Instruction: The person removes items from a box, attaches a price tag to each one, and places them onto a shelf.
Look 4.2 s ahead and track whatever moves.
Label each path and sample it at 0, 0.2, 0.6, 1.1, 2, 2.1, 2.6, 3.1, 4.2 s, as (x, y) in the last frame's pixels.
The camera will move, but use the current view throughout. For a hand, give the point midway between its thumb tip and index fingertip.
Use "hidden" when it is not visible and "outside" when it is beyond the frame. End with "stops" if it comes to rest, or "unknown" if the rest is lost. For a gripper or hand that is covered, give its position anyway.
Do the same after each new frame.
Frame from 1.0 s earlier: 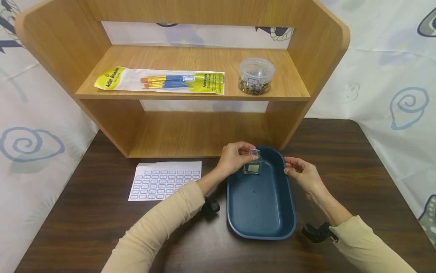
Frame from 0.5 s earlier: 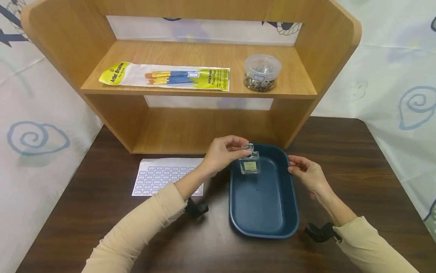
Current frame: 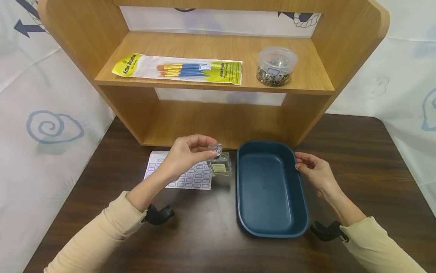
clear glass perfume bottle: (219, 163) (206, 175) (198, 190) (197, 193) stops
left hand: (210, 150) (199, 162) (191, 181) (188, 187) (186, 190) (186, 190) (179, 179) (146, 157) (147, 161)

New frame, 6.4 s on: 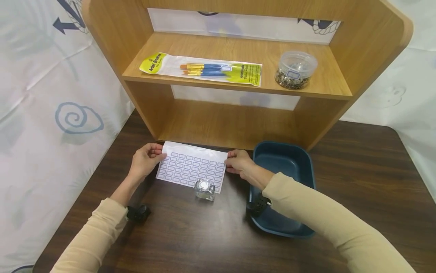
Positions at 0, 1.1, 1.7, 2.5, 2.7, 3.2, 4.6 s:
white sheet of blue-bordered labels: (192, 166) (195, 157) (196, 153) (204, 158) (204, 161) (206, 167) (208, 168)
small blue-bordered price tag: hidden (175, 147) (179, 145) (191, 145) (192, 147) (194, 150) (196, 150)
left hand: (158, 152) (160, 146) (162, 143) (174, 143) (176, 143) (178, 145) (182, 148)
right hand: (219, 159) (223, 146) (230, 131) (189, 138) (187, 142) (188, 145) (191, 149)

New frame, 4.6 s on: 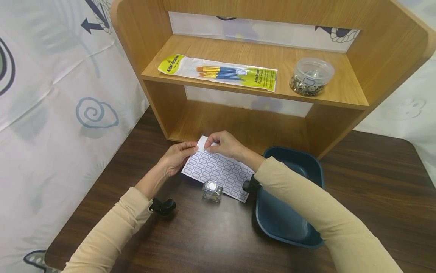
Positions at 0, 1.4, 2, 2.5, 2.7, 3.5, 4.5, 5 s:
white sheet of blue-bordered labels: (218, 169) (202, 163) stops
small blue-bordered price tag: (206, 151) (228, 158) (238, 165) (241, 169) (243, 171) (244, 174) (230, 174) (214, 189)
left hand: (193, 147) (170, 149) (170, 146) (220, 159) (230, 165) (234, 170) (220, 172) (204, 187)
right hand: (201, 149) (222, 154) (231, 161) (236, 165) (239, 167) (239, 169) (229, 175) (214, 190)

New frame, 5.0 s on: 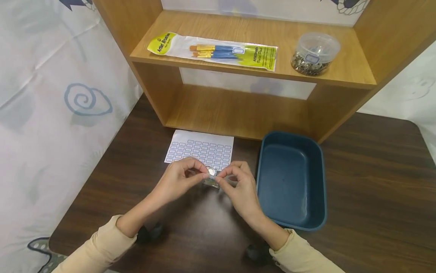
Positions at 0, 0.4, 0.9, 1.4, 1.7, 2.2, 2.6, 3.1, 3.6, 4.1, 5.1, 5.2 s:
left hand: (202, 176) (199, 182) (199, 183) (199, 182) (199, 182) (199, 182) (199, 181) (199, 181) (200, 181) (199, 181) (140, 97) (140, 94)

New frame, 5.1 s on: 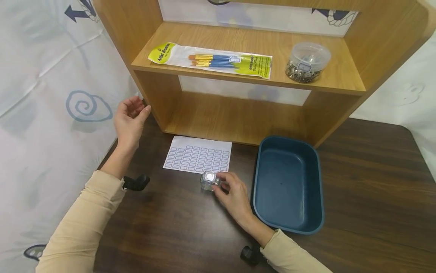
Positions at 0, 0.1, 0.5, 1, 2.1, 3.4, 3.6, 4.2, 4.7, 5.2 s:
clear glass perfume bottle: (211, 181) (210, 181) (210, 182) (210, 182) (217, 177) (235, 129) stops
small blue-bordered price tag: (208, 187) (209, 186) (208, 187) (208, 186) (217, 178) (235, 128) stops
right hand: (209, 182) (208, 182) (209, 182) (208, 182) (218, 175) (235, 126) stops

